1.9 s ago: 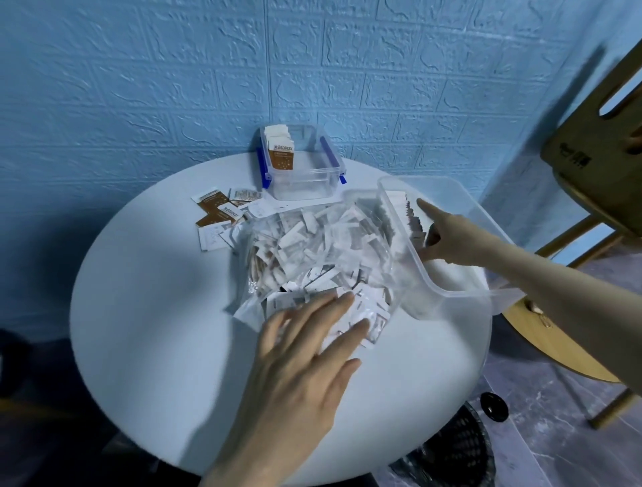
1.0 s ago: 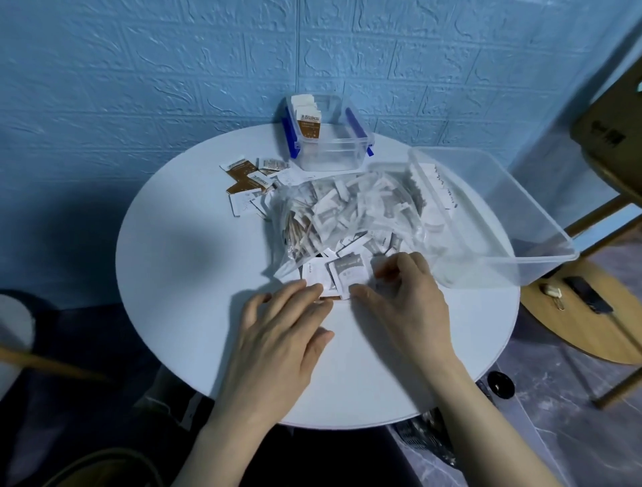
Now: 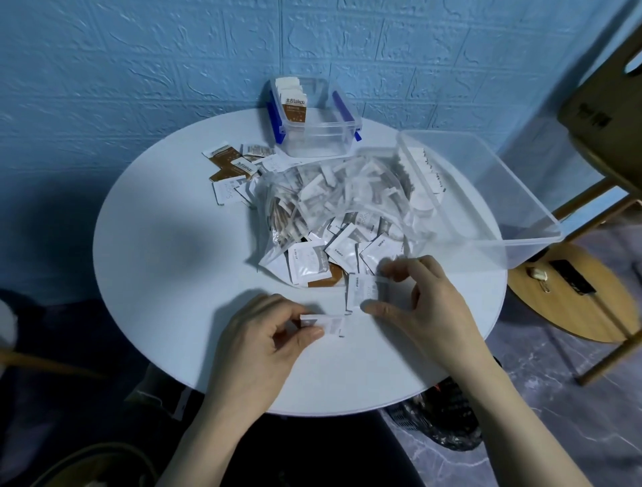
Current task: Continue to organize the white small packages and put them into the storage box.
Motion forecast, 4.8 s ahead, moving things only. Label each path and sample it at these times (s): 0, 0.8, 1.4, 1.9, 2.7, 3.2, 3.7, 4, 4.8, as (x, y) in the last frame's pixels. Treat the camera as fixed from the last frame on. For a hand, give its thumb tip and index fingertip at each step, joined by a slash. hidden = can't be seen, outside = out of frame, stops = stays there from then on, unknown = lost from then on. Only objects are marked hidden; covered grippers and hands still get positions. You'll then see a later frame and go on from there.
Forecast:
small white sachet: (364, 291) (347, 294) hidden hidden hidden hidden hidden hidden hidden
small white sachet: (382, 252) (382, 252) (382, 252) (378, 254) (348, 307) hidden hidden hidden hidden
left hand: (327, 328)/(315, 322) (324, 330)/(316, 298) (317, 325)/(316, 298) (321, 328)/(321, 302) (318, 328)/(318, 297) (324, 333)/(315, 304) (324, 333)/(323, 310) stops
right hand: (360, 305)/(384, 277) (345, 308)/(366, 307) (363, 304)/(360, 305) (376, 266)/(380, 228) (363, 315)/(376, 319) (340, 332)/(346, 331) (372, 284)/(363, 242) (369, 280)/(373, 249) (379, 285)/(382, 271)

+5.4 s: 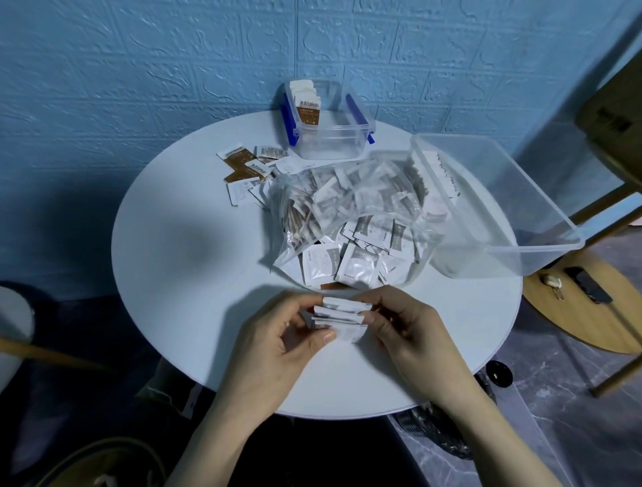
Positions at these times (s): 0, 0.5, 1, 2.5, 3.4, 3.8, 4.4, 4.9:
stack of white sachets: (339, 322) (340, 321) (338, 322) (337, 321) (339, 320) (338, 322) (440, 282) (463, 209)
small white sachet: (358, 266) (358, 266) (359, 265) (337, 299) hidden hidden hidden hidden
left hand: (335, 333)/(334, 302) (335, 333)/(334, 308) (331, 335)/(334, 312) (333, 334)/(326, 301) (339, 334)/(333, 299) (339, 340)/(328, 302) (447, 303)/(429, 259) (456, 284)/(460, 216)
right hand: (362, 311)/(346, 307) (367, 283)/(363, 273) (350, 281)/(371, 246) (357, 299)/(331, 289) (340, 336)/(341, 313) (339, 337)/(341, 319) (455, 298)/(442, 279) (464, 214)/(470, 208)

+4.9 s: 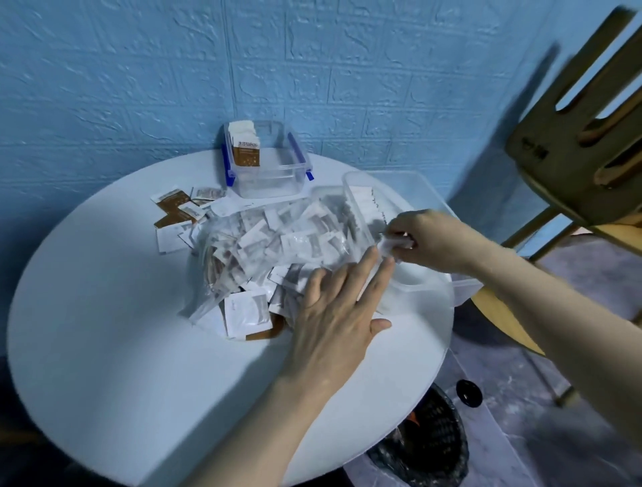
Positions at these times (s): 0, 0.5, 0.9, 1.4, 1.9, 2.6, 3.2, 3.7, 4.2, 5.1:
stack of white sachets: (395, 243) (383, 238) (380, 237) (382, 237) (381, 235) (370, 249) stops
stack of white sachets: (247, 312) (247, 312) (247, 312) (247, 312) (247, 312) (247, 312) (251, 317) (250, 350) (239, 368) (252, 388)
left hand: (386, 323)/(381, 256) (379, 321)/(381, 257) (377, 319)/(380, 256) (377, 319)/(380, 256) (377, 320)/(380, 258) (250, 365)/(254, 345) (244, 371)/(251, 348) (242, 365)/(238, 354) (235, 374)/(244, 350) (244, 392)/(236, 368)
right hand: (394, 249)/(399, 243) (384, 250)/(384, 221) (380, 252)/(384, 203) (386, 252)/(384, 247) (385, 256)/(386, 243) (332, 301)/(329, 288) (257, 324)/(271, 307) (264, 367)/(277, 365) (279, 349)/(278, 306) (287, 329)/(320, 280)

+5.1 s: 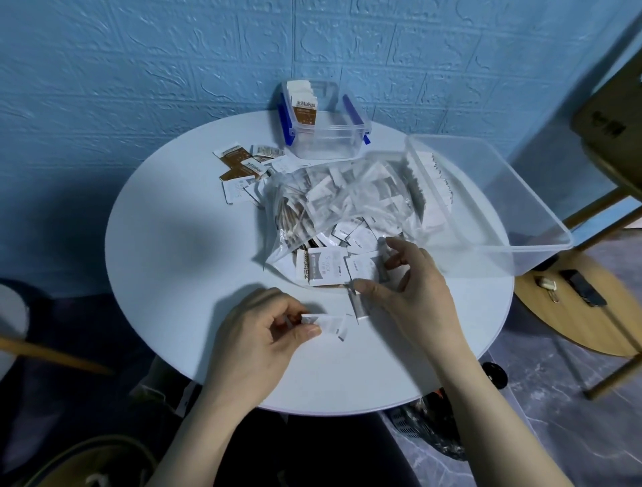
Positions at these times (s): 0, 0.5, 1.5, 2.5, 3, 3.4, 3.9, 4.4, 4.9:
small white sachet: (328, 266) (328, 266) (325, 265) (325, 306) hidden hidden hidden hidden hidden
small white sachet: hidden hidden hidden (360, 265) (362, 265) (366, 263) (340, 299) hidden hidden
small white sachet: (361, 304) (361, 304) (361, 304) (361, 304) (361, 304) (361, 304) (361, 304) (373, 309) (372, 312)
left hand: (321, 327)/(309, 307) (322, 326)/(310, 309) (326, 325)/(307, 313) (325, 331)/(314, 293) (329, 334)/(317, 309) (328, 333)/(319, 307) (328, 332)/(315, 303) (325, 329)/(310, 309) (328, 330)/(313, 308)
right hand: (352, 280)/(384, 237) (368, 278)/(382, 283) (338, 271)/(339, 252) (351, 305)/(345, 310) (359, 278)/(370, 244) (368, 272)/(382, 257) (359, 292)/(352, 293) (381, 299)/(378, 288) (366, 334)/(384, 302)

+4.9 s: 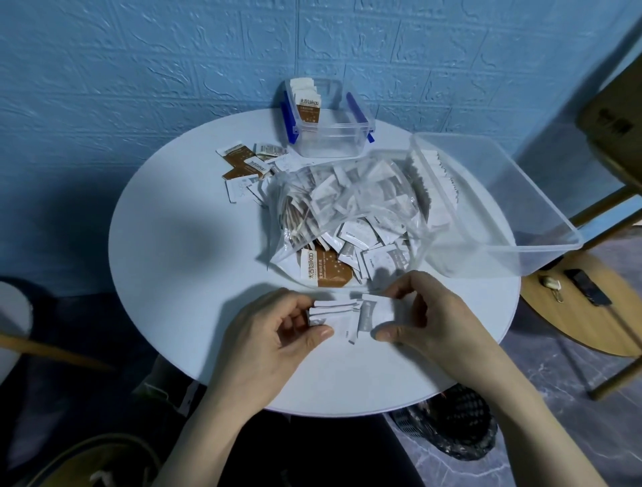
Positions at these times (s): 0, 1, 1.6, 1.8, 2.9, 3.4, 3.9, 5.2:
stack of white sachets: (335, 317) (337, 315) (340, 317) (340, 315) (509, 194) (457, 215) (457, 211) (448, 214)
left hand: (333, 331)/(317, 309) (333, 332)/(322, 304) (340, 339)/(332, 307) (334, 334)/(330, 312) (481, 275)/(466, 219) (458, 289)/(467, 220) stops
right hand: (371, 335)/(389, 303) (338, 338)/(354, 317) (341, 328)/(339, 305) (342, 325)/(342, 306) (509, 208)/(526, 202) (450, 224)/(446, 209) (453, 224)/(456, 199) (444, 230)/(440, 166)

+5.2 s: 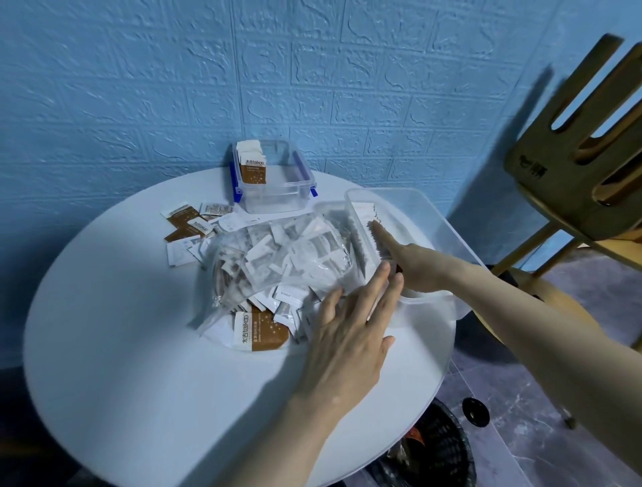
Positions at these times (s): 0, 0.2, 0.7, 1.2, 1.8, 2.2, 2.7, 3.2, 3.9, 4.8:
pair of white sachets: hidden hidden hidden (313, 319) (311, 320) (265, 353) (254, 352) (256, 354) (251, 367) (259, 383)
left hand: (390, 343)/(392, 275) (377, 343)/(383, 296) (263, 381)/(258, 358) (257, 384)/(262, 363) (262, 387)/(268, 357) (252, 372)/(244, 343) (219, 361)/(215, 349) (211, 357)/(207, 361) (254, 380)/(239, 355) (255, 393)/(249, 363)
right hand: (384, 279)/(374, 219) (385, 279)/(376, 216) (299, 342)/(299, 326) (297, 326)/(316, 301) (312, 330)/(319, 314) (267, 365)/(283, 358) (286, 354)/(286, 355) (292, 357)/(297, 366) (268, 379)/(268, 367) (284, 390)/(296, 390)

